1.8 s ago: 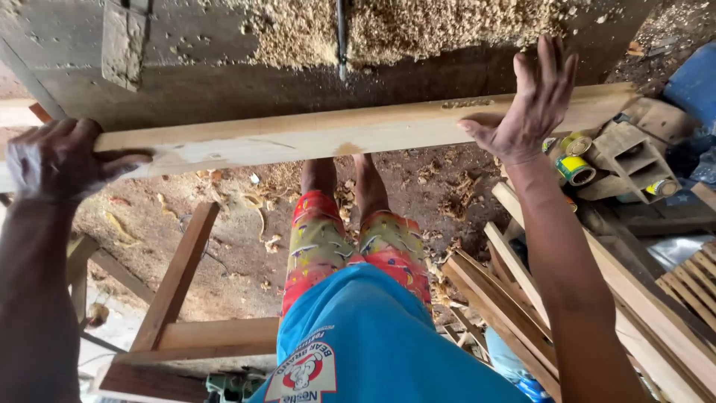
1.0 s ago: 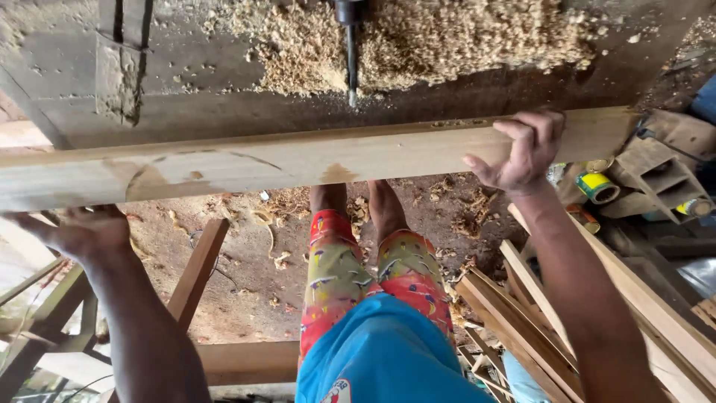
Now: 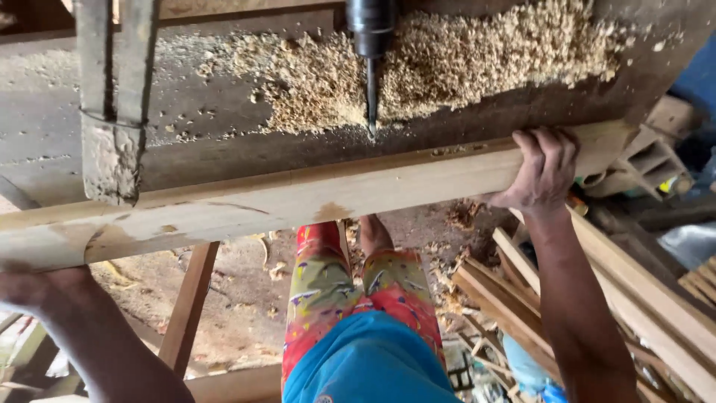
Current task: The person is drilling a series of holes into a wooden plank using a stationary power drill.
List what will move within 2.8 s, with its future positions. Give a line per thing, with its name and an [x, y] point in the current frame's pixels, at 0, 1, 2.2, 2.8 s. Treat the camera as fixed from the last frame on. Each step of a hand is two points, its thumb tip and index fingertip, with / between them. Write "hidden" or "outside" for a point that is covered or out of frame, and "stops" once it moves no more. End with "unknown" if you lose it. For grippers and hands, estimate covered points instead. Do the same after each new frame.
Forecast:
long pale wooden plank: [313, 195] [297, 189] stops
left hand: [4, 304]/outside [26, 291]/[12, 261] outside outside
right hand: [474, 198]/[520, 131] [460, 193]/[507, 118] stops

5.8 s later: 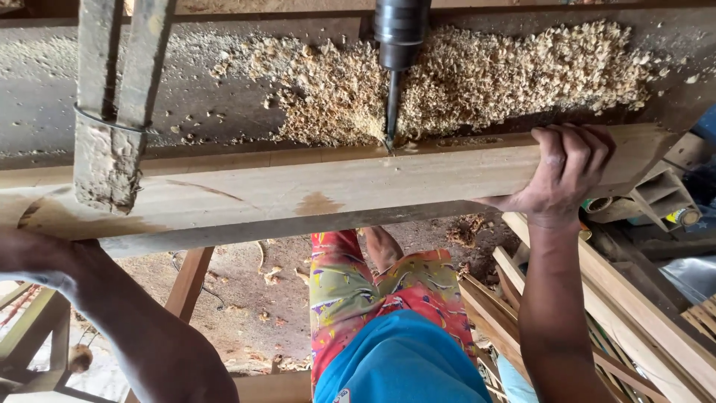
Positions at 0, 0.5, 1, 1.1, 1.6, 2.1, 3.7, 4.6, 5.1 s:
long pale wooden plank: [304, 185] [304, 192] [307, 187] [307, 187] [303, 176] [338, 132] outside [338, 83] [361, 69]
black claw hammer: hidden hidden hidden hidden hidden hidden outside [192, 318] [126, 262]
left hand: [40, 239]/[8, 212] [77, 225]/[106, 229] outside outside outside outside outside [200, 319]/[204, 307] [143, 264]/[122, 269]
right hand: [482, 205]/[536, 132] [485, 207]/[536, 136] [484, 203]/[539, 129] [484, 202]/[538, 128] [483, 199]/[544, 121] [483, 211]/[565, 149] [451, 115]/[503, 56] [479, 190]/[557, 126] [481, 182]/[564, 116]

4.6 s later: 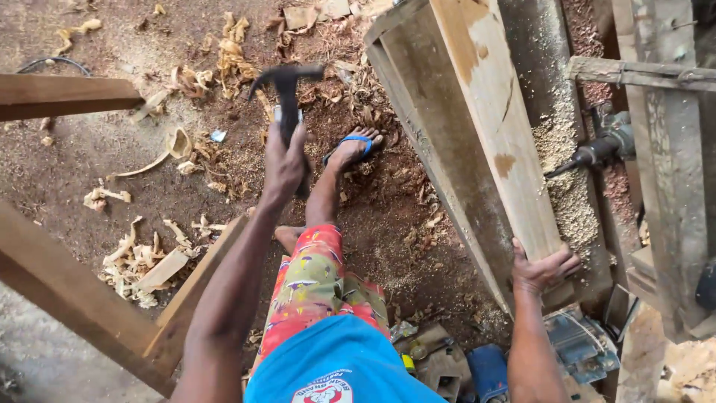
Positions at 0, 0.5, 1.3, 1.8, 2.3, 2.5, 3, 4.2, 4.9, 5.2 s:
long pale wooden plank: [503, 140] [507, 148] [509, 146] [509, 147] [511, 148] [510, 150] [509, 146] [513, 134] [443, 172] [425, 177]
black claw hammer: [290, 118] [339, 41] [325, 32] [315, 44] [328, 33] [330, 31] [317, 53] outside hidden hidden
left hand: [302, 127]/[298, 125] [347, 57]/[334, 39] [339, 42]/[328, 34] [326, 42]/[322, 41] [333, 26]/[333, 26] [339, 24]/[339, 20] [320, 21]/[329, 31] outside [275, 38]/[285, 32] outside
right hand: [517, 242]/[562, 244] [516, 241]/[563, 244] [518, 239]/[563, 240] [517, 239]/[563, 241] [518, 241]/[563, 241] [519, 242]/[566, 243] [517, 237]/[562, 239] [519, 233]/[571, 235] [500, 250]/[543, 237] [485, 259]/[525, 244]

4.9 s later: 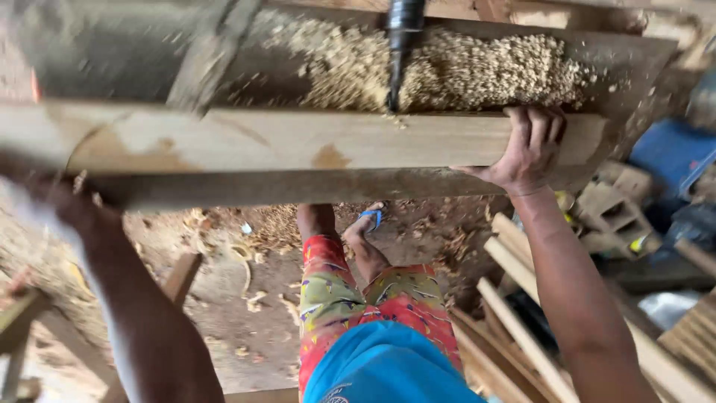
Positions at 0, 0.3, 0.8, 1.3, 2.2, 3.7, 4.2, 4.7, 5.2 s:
long pale wooden plank: [313, 140] [302, 159] [299, 134] [297, 133] [298, 138] [304, 124] [304, 121] [310, 111] [310, 111]
left hand: [25, 174]/[47, 141] outside outside outside outside outside outside outside outside
right hand: [455, 168]/[510, 110] [443, 188]/[493, 132] [432, 196]/[487, 149] [431, 202]/[486, 159] [433, 196]/[492, 151] [437, 195]/[492, 149] [444, 192]/[492, 145] [444, 191]/[494, 141] [442, 182]/[500, 137]

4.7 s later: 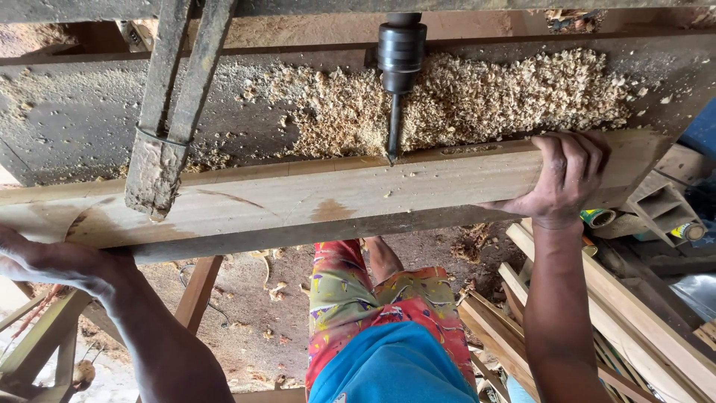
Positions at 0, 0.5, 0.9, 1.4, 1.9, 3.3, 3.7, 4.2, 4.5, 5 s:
left hand: outside outside/[6, 225] [36, 274]/outside [3, 234]/outside outside/[6, 207] outside outside outside [4, 241]/[29, 215] outside
right hand: [487, 211]/[536, 137] [480, 208]/[540, 137] [485, 212]/[534, 145] [486, 220]/[541, 151] [481, 219]/[541, 147] [494, 214]/[542, 141] [495, 212]/[544, 139] [493, 211]/[546, 136] [491, 210]/[548, 140] [485, 218]/[540, 151]

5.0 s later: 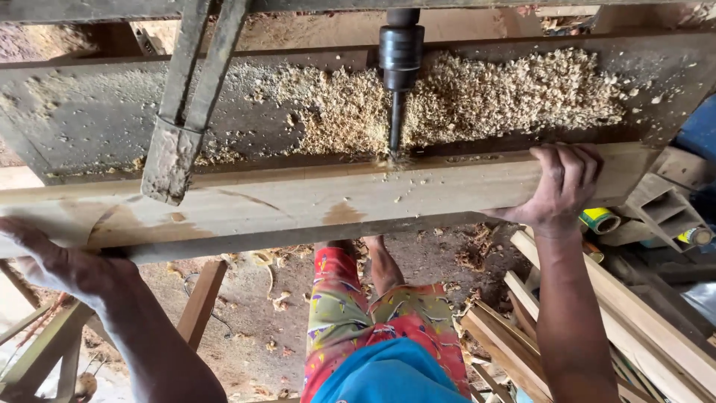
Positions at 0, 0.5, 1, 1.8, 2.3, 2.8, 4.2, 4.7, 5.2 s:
left hand: [14, 222]/[1, 211] [10, 215]/[4, 205] [6, 216]/[7, 197] [5, 220]/[14, 211] [10, 219]/outside [5, 221]/[18, 215] [0, 224]/outside outside/[1, 185] [31, 243]/outside
right hand: [486, 217]/[537, 150] [486, 217]/[538, 148] [485, 218]/[540, 149] [487, 216]/[538, 150] [489, 216]/[538, 146] [491, 213]/[542, 145] [492, 210]/[543, 140] [495, 207]/[545, 138] [493, 203]/[547, 134]

